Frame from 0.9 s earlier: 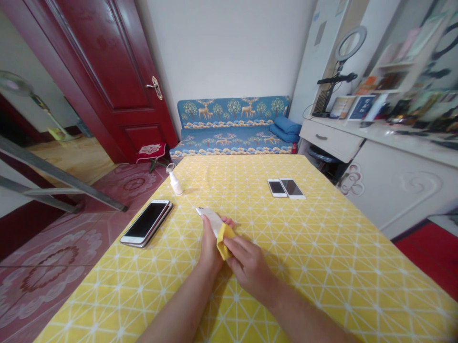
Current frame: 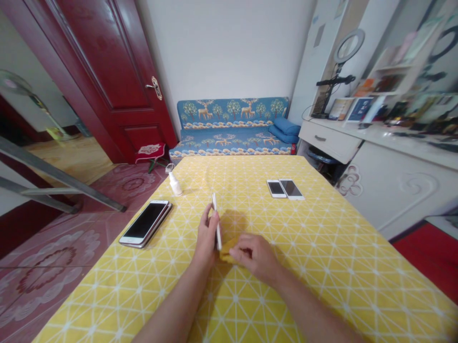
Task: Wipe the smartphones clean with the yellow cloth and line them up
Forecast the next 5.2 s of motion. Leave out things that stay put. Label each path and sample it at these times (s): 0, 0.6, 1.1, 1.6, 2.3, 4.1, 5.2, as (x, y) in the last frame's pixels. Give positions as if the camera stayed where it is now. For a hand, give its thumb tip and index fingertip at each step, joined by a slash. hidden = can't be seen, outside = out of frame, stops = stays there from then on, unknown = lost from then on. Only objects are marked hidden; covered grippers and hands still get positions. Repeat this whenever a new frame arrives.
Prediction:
yellow cloth: (227, 255) (247, 269) (247, 269) (247, 269) (231, 260) (226, 245) (263, 220)
white smartphone with silver back: (217, 222) (252, 210) (315, 189) (307, 191) stops
white smartphone in red-brown case: (145, 221) (145, 221) (145, 221) (145, 221) (145, 221) hidden (237, 221)
left hand: (220, 214)/(216, 205) (246, 232)/(240, 211) (253, 236)/(256, 230) (252, 235)/(255, 230) (229, 218)/(236, 213) unknown
right hand: (235, 245)/(241, 258) (261, 218)/(259, 213) (326, 193)/(326, 192) (320, 192)/(316, 192) (240, 265)/(232, 262) (234, 241)/(233, 244) (270, 214)/(269, 213)

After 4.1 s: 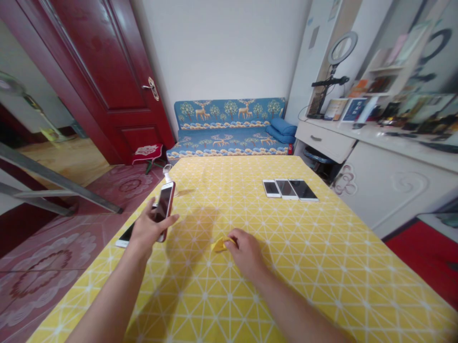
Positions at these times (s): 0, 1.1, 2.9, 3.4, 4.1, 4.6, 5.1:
yellow cloth: (221, 245) (258, 220) (227, 236) (252, 213) (240, 226) (235, 234) (266, 216)
white smartphone in red-brown case: hidden (231, 221) (239, 231) (241, 237) (221, 220) (229, 227) (239, 243)
right hand: (229, 242)/(228, 244) (264, 214)/(264, 213) (235, 237)/(221, 222) (259, 217)/(252, 203) (244, 228)/(240, 225) (243, 236)/(238, 232) (268, 215)/(267, 216)

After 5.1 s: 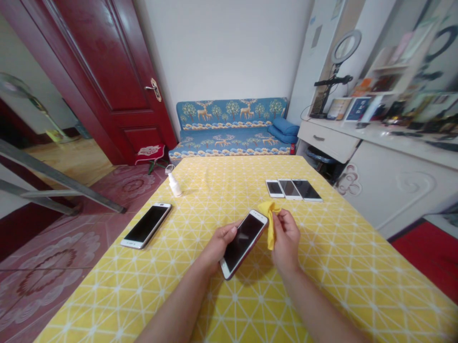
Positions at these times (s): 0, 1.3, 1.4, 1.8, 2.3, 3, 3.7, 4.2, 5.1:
yellow cloth: (270, 216) (267, 219) (265, 219) (240, 219) (219, 247) (236, 276) stops
white smartphone in red-brown case: (244, 243) (237, 232) (237, 232) (238, 240) (224, 223) (235, 216) (254, 216) (313, 236) (321, 221)
left hand: (241, 229)/(249, 222) (230, 225)/(253, 225) (230, 224)/(252, 224) (236, 227)/(247, 232) (215, 217)/(238, 216) (236, 225)/(223, 205) (244, 231)/(238, 209) (243, 229)/(237, 211) (245, 230)/(242, 215)
right hand: (272, 215)/(272, 216) (274, 215)/(276, 212) (272, 216)/(274, 211) (247, 229)/(240, 220) (233, 255)/(222, 251) (240, 234)/(248, 215) (271, 232)/(265, 212) (341, 255)/(331, 233) (318, 233)/(325, 221)

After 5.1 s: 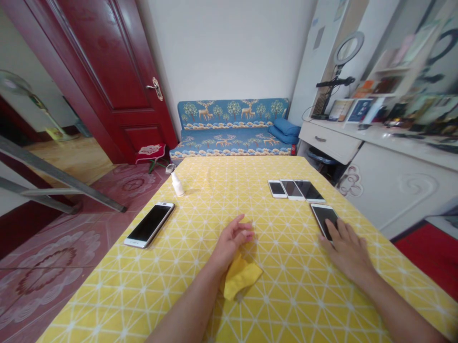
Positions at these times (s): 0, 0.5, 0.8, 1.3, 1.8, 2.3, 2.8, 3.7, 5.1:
yellow cloth: (241, 276) (241, 276) (241, 276) (241, 276) (241, 276) (230, 282) (232, 245) (230, 243) (230, 224)
white smartphone with pink back: (150, 224) (150, 224) (150, 224) (150, 224) (150, 224) (150, 224) (150, 224) hidden (235, 214)
left hand: (250, 230)/(246, 215) (249, 230)/(246, 216) (250, 230)/(246, 216) (248, 228)/(247, 216) (249, 227)/(247, 215) (230, 217)/(229, 209) (200, 215)/(199, 205) unknown
right hand: (322, 233)/(328, 222) (321, 226)/(324, 215) (319, 222)/(325, 214) (296, 195)/(313, 187) (292, 195)/(305, 186) (235, 290)/(231, 278) (237, 243)/(237, 245) (236, 242)/(236, 245) (235, 243)/(226, 226)

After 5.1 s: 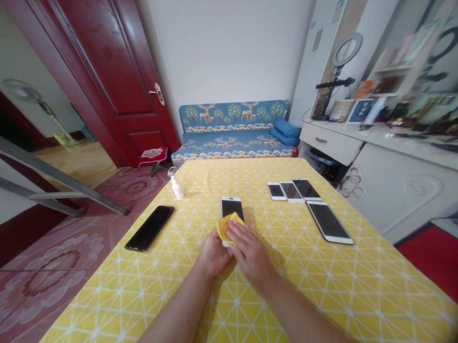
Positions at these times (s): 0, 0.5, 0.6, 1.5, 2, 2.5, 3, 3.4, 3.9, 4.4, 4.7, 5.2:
yellow cloth: (228, 227) (254, 210) (244, 209) (231, 228) (241, 213) (272, 225) (252, 207) (253, 217) (245, 212) (217, 238) (232, 299) (232, 299)
white smartphone with pink back: (233, 217) (250, 248) (249, 250) (225, 219) (246, 249) (253, 239) (253, 242) (244, 234) (237, 245) (224, 225) (207, 221) (252, 222)
left hand: (227, 223)/(236, 223) (248, 234)/(258, 228) (245, 231)/(259, 232) (220, 219)/(231, 217) (242, 230)/(256, 230) (244, 236)/(252, 221) (248, 240)/(253, 223) (239, 228)/(255, 234) (240, 227)/(255, 232) (219, 220)/(234, 222) (200, 214)/(215, 212) (243, 232)/(235, 210)
right hand: (233, 246)/(223, 229) (255, 225)/(251, 209) (251, 230)/(243, 215) (244, 245)/(233, 231) (248, 232)/(241, 213) (273, 214)/(266, 209) (267, 220)/(261, 219) (263, 221)/(256, 210) (250, 229)/(246, 212) (228, 262)/(213, 249) (231, 268)/(222, 252) (260, 229)/(262, 211)

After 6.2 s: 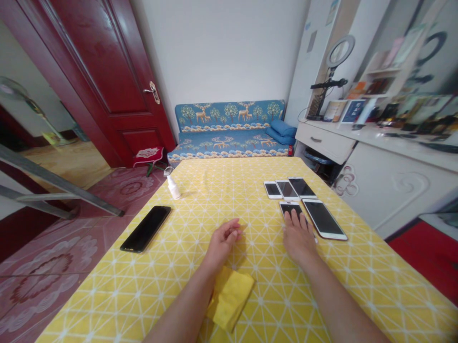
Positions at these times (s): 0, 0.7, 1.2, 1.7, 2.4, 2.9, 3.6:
yellow cloth: (231, 297) (231, 297) (231, 297) (224, 307) (231, 252) (231, 252) (249, 231)
black smartphone: (146, 229) (146, 229) (146, 229) (146, 229) (150, 223) (160, 223) (222, 225)
left hand: (242, 230)/(240, 220) (242, 230)/(241, 221) (242, 230)/(240, 221) (238, 228)/(236, 218) (168, 223)/(144, 219) (175, 228)/(151, 227) (222, 223)/(225, 222)
right hand: (289, 229)/(287, 213) (290, 228)/(289, 210) (291, 222)/(290, 209) (229, 330)/(222, 302) (237, 251)/(235, 253) (237, 251)/(235, 252) (251, 226)/(250, 220)

